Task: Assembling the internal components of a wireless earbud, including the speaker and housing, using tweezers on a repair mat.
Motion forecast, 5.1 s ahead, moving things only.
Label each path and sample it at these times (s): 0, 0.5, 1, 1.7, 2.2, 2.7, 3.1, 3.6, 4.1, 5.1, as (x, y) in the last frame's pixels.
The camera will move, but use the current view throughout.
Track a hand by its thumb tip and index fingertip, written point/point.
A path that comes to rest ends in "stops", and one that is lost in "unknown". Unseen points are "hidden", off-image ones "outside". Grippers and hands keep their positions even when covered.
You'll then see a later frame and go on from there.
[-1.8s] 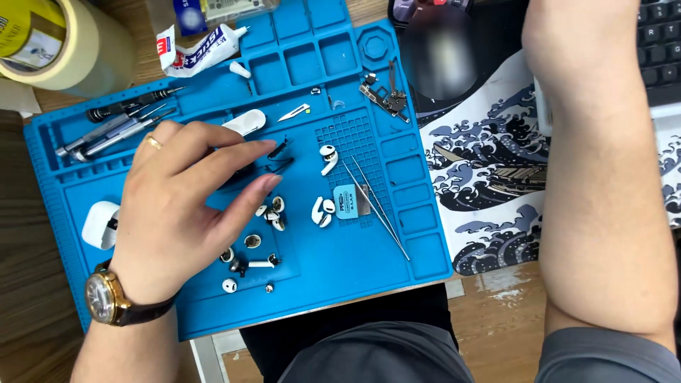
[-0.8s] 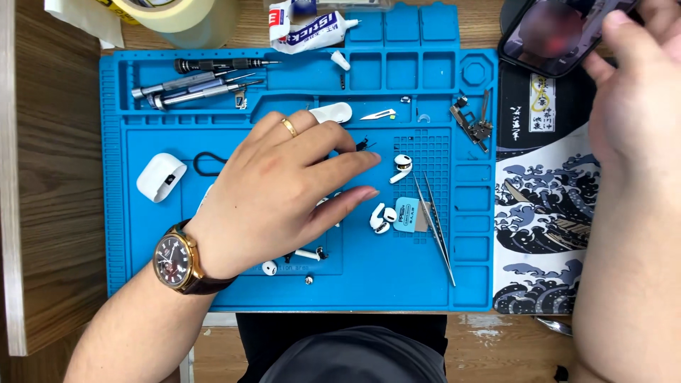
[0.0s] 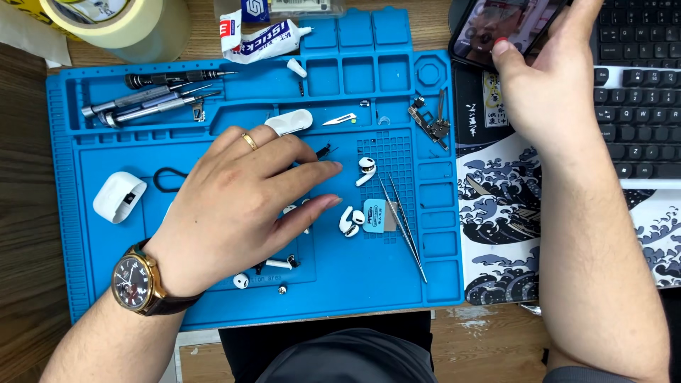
right hand: (502, 40)/outside (504, 38)/outside (507, 41)/outside (504, 40)/outside (507, 41)/outside (514, 35)/outside (481, 64)/outside (545, 62)/(580, 43) unknown

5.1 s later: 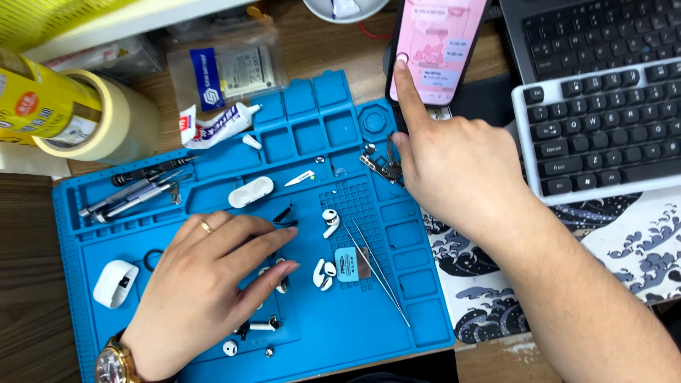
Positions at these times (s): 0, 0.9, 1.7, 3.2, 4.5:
white earbud with opened housing: (323, 272) (323, 272) hidden hidden (305, 241)
left hand: (293, 269)/(297, 233) (246, 229)/(236, 213) (283, 254)/(278, 288) (288, 225)/(278, 227) (256, 258)/(262, 243)
right hand: (397, 140)/(401, 63) (363, 267)/(392, 262) (343, 263)/(368, 264) (323, 212)/(322, 197) (322, 245)/(322, 215)

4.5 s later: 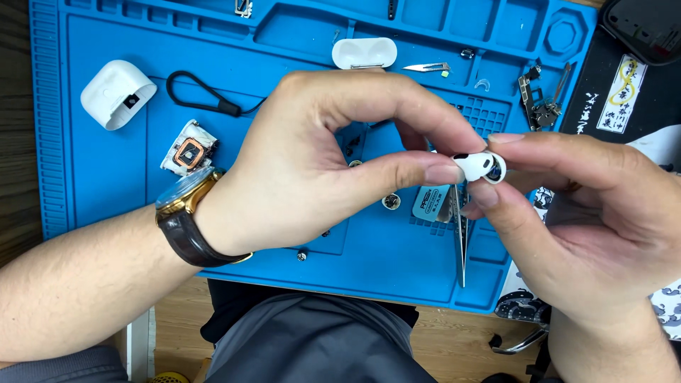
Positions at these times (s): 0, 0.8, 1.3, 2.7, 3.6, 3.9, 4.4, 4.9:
white earbud with opened housing: (481, 167) (478, 168) (473, 167) (467, 180) (471, 180) (473, 179) (496, 194) (485, 197)
left hand: (458, 171)/(473, 150) (463, 191)/(478, 145) (453, 174)/(475, 148) (455, 201)/(460, 176) (440, 180)/(467, 169) (440, 180)/(456, 183) (465, 202)/(477, 170) (451, 215)/(475, 204)
right hand: (479, 179)/(509, 139) (475, 188)/(510, 145) (484, 171)/(505, 140) (474, 189)/(498, 155) (473, 191)/(496, 163) (477, 178)/(501, 169) (510, 203)/(533, 184) (490, 207)/(524, 195)

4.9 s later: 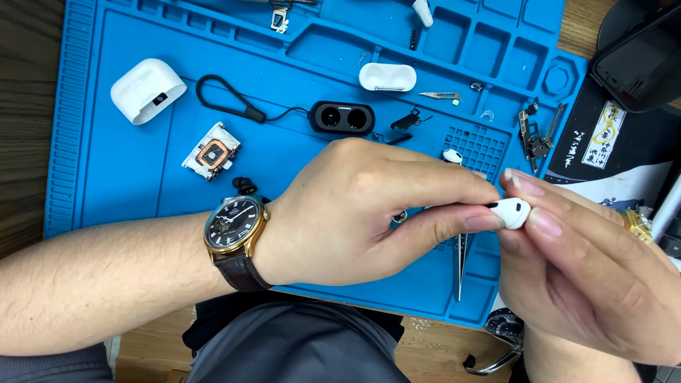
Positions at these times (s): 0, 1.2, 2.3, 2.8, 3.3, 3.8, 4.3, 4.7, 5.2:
white earbud with opened housing: (511, 213) (495, 219) (515, 214) (520, 224) (508, 217) (515, 238) (507, 243) (507, 261) (512, 266)
left hand: (486, 225)/(501, 218) (468, 225)/(479, 237) (502, 226)/(467, 202) (485, 228)/(498, 210) (488, 231)/(516, 204) (493, 241)/(518, 208) (473, 231)/(502, 222) (456, 227)/(486, 243) (467, 208)/(502, 247)
right hand: (500, 224)/(535, 214) (498, 229)/(501, 199) (506, 223)/(511, 192) (541, 244)/(542, 207) (507, 231)/(538, 211) (517, 252)/(545, 232) (500, 245)/(534, 236) (489, 264)/(531, 254) (502, 276)/(540, 260)

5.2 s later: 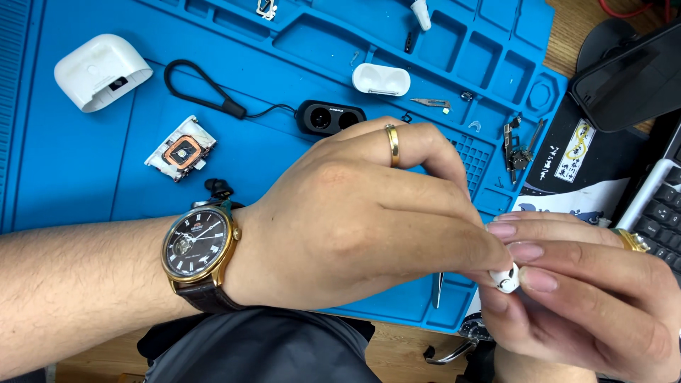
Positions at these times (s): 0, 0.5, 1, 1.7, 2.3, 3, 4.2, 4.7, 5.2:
white earbud with opened housing: (505, 278) (506, 274) (505, 258) (492, 233) (499, 226) (489, 217) hidden hidden (405, 168)
left hand: (469, 218)/(507, 263) (471, 222)/(506, 263) (493, 257)/(512, 240) (489, 243)/(478, 244) (492, 235)/(494, 244) (483, 223)/(486, 227) unknown
right hand: (486, 284)/(529, 271) (482, 280)/(525, 264) (484, 264)/(528, 249) (495, 254)/(525, 223) (489, 236)/(520, 205) (478, 223)/(509, 203) unknown

